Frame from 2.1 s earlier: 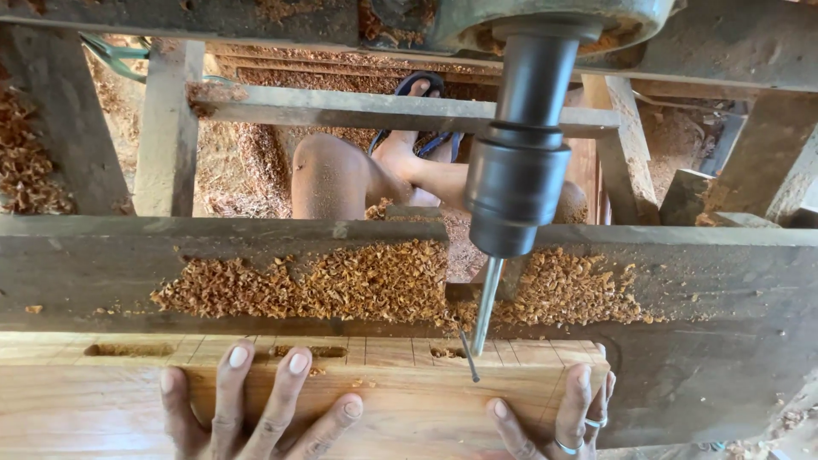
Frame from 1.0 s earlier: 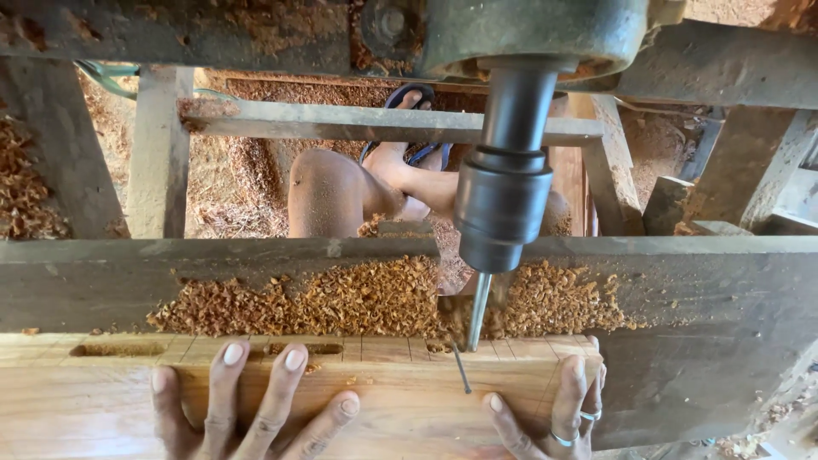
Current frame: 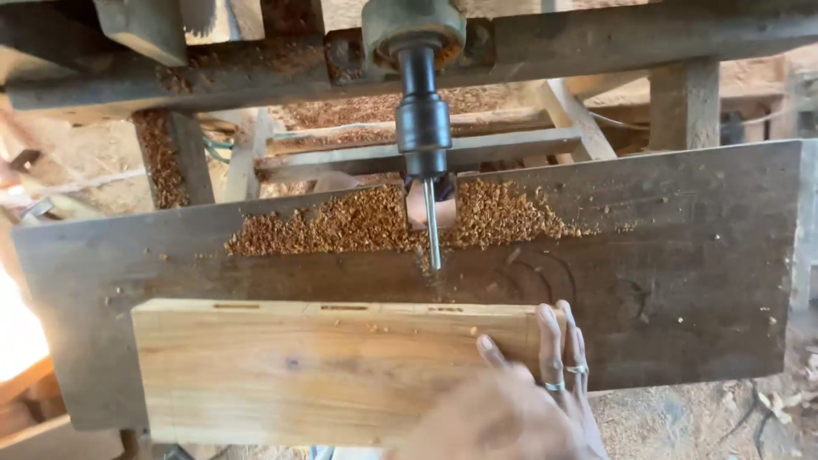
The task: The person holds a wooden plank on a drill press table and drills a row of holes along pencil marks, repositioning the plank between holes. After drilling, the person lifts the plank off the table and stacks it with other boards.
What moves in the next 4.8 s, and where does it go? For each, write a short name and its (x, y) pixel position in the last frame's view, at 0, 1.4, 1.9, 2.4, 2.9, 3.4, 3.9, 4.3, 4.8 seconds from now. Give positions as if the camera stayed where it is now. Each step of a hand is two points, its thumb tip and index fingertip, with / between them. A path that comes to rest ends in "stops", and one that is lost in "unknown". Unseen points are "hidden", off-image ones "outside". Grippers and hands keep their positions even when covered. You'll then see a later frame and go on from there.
light wooden plank with slots: (351, 373) (306, 326) (309, 321) (303, 316) (300, 306) (306, 313) (304, 310) (305, 311) (311, 310)
left hand: (615, 457)/(599, 401) (362, 357)/(361, 303) (362, 349)/(362, 297) (367, 361)/(359, 293) (364, 350)/(358, 282) (369, 356)/(364, 292) (366, 350)/(363, 288) (366, 355)/(358, 287) (372, 358)/(368, 287)
right hand: (460, 419)/(471, 340) (455, 342)/(461, 299) (462, 333)/(464, 291) (447, 340)/(456, 283) (444, 326)/(453, 270) (441, 343)/(458, 282) (450, 331)/(461, 276) (440, 341)/(461, 286) (443, 342)/(464, 279)

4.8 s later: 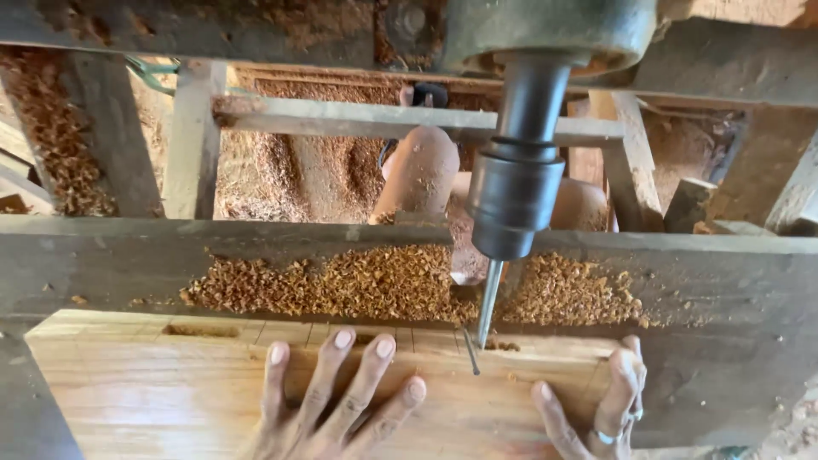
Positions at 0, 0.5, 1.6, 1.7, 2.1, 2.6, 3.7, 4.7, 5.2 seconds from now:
light wooden plank with slots: (335, 396) (329, 395) (324, 404) (324, 407) (322, 407) (320, 405) (321, 400) (309, 391) (317, 401)
left hand: (412, 458)/(414, 376) outside/(409, 372) (392, 454)/(398, 384) (386, 450)/(398, 387) (392, 455)/(397, 385) outside/(396, 383) (390, 443)/(399, 378) outside/(388, 372) (387, 458)/(392, 383)
right hand: (503, 449)/(540, 383) (508, 452)/(537, 378) (500, 445)/(523, 387) (503, 439)/(523, 393) (520, 421)/(522, 390) (502, 451)/(520, 384) (512, 422)/(523, 384) (485, 449)/(515, 376) outside/(518, 388)

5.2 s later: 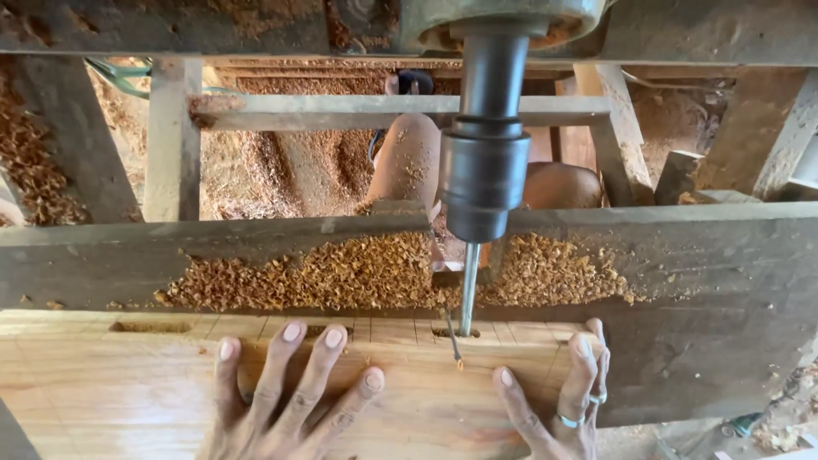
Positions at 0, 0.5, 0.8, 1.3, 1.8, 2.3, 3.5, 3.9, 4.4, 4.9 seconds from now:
light wooden plank with slots: (294, 391) (292, 392) (291, 390) (287, 388) (288, 387) (313, 397) (297, 418) (289, 408) stops
left hand: (370, 445)/(371, 370) (370, 444)/(369, 369) (367, 436)/(369, 366) (372, 433)/(367, 359) (365, 441)/(363, 360) (390, 455)/(385, 369) outside/(366, 396) (364, 453)/(365, 387) outside/(365, 386) (363, 448)/(365, 380)
right hand: (475, 455)/(498, 371) (478, 432)/(495, 366) (478, 427)/(493, 363) (476, 431)/(495, 355) (472, 432)/(492, 354) (484, 444)/(508, 362) outside/(486, 390) (462, 450)/(481, 381) (461, 457)/(480, 377) (464, 450)/(481, 379)

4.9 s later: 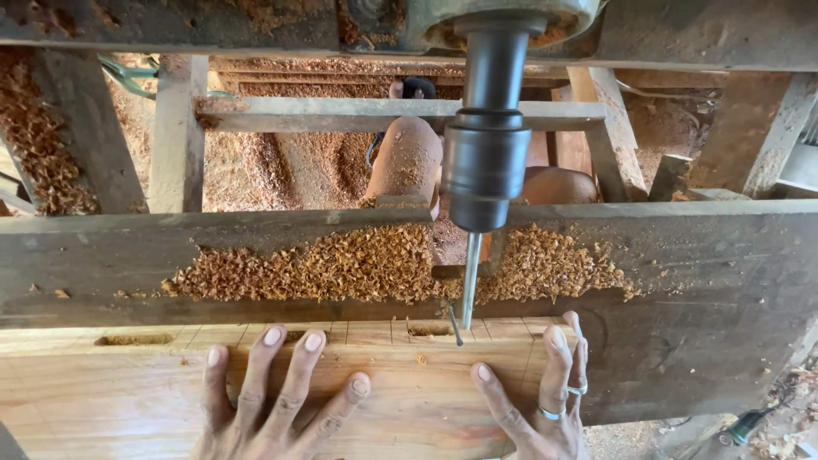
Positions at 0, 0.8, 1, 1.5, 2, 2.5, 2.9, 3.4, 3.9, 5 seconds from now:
light wooden plank with slots: (281, 397) (279, 395) (280, 396) (277, 392) (273, 388) (275, 380) (276, 392) (281, 410) (279, 404) (279, 397)
left hand: (356, 443)/(358, 375) (356, 438)/(358, 373) (355, 440)/(359, 374) (355, 440)/(357, 371) (356, 432)/(356, 367) (360, 433)/(358, 361) (358, 459)/(354, 367) outside/(359, 391) (354, 449)/(359, 383) (363, 454)/(360, 376)
right hand: (458, 442)/(474, 371) (455, 444)/(473, 367) (459, 431)/(475, 363) (454, 429)/(470, 360) (467, 393)/(469, 356) (448, 413)/(471, 352) (435, 450)/(469, 361) (451, 454)/(471, 379) (454, 442)/(472, 371) (467, 408)/(478, 363)

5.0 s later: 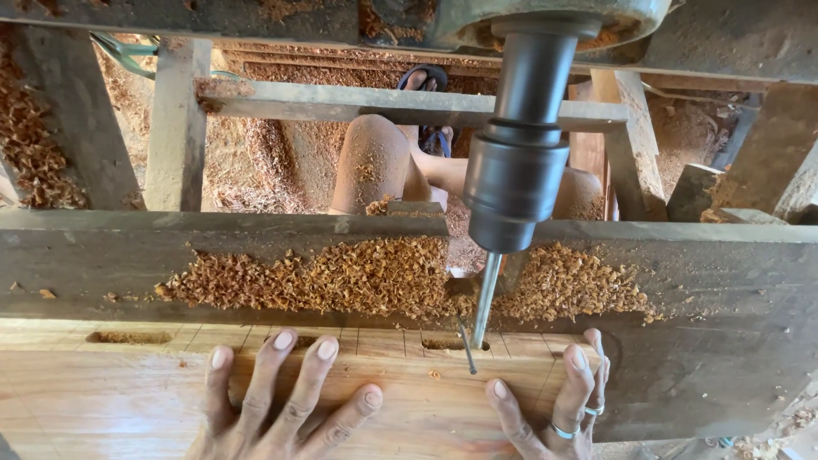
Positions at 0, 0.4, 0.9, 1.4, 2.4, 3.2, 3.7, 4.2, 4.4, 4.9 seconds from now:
left hand: outside/(369, 384) outside/(368, 385) (363, 447)/(372, 379) outside/(385, 382) (369, 454)/(376, 377) (362, 451)/(371, 380) (360, 437)/(373, 378) (355, 450)/(364, 373) (353, 442)/(366, 389) (368, 455)/(374, 389)
right hand: (478, 421)/(493, 377) (459, 452)/(490, 375) (463, 444)/(494, 372) outside/(507, 380) (483, 431)/(500, 373) (481, 409)/(489, 377) (461, 440)/(488, 374) (482, 386)/(483, 372) (451, 446)/(483, 391) (491, 396)/(519, 371)

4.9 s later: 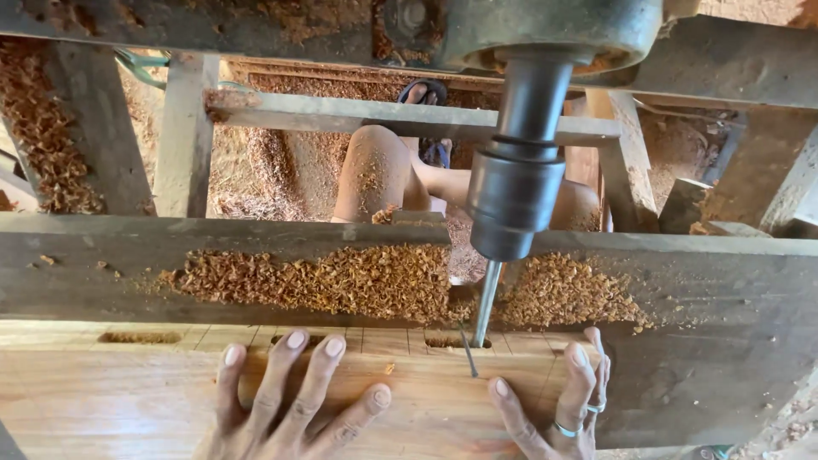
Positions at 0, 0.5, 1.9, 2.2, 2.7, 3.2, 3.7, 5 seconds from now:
left hand: (372, 451)/(378, 385) (367, 450)/(374, 381) outside/(377, 387) (366, 453)/(378, 380) (375, 457)/(380, 382) (375, 443)/(395, 378) (365, 449)/(379, 378) outside/(377, 391)
right hand: (493, 393)/(520, 368) (482, 398)/(492, 381) (465, 456)/(486, 385) (472, 449)/(493, 378) (484, 409)/(488, 371) (504, 397)/(499, 375) (469, 444)/(491, 373) (466, 447)/(483, 379)

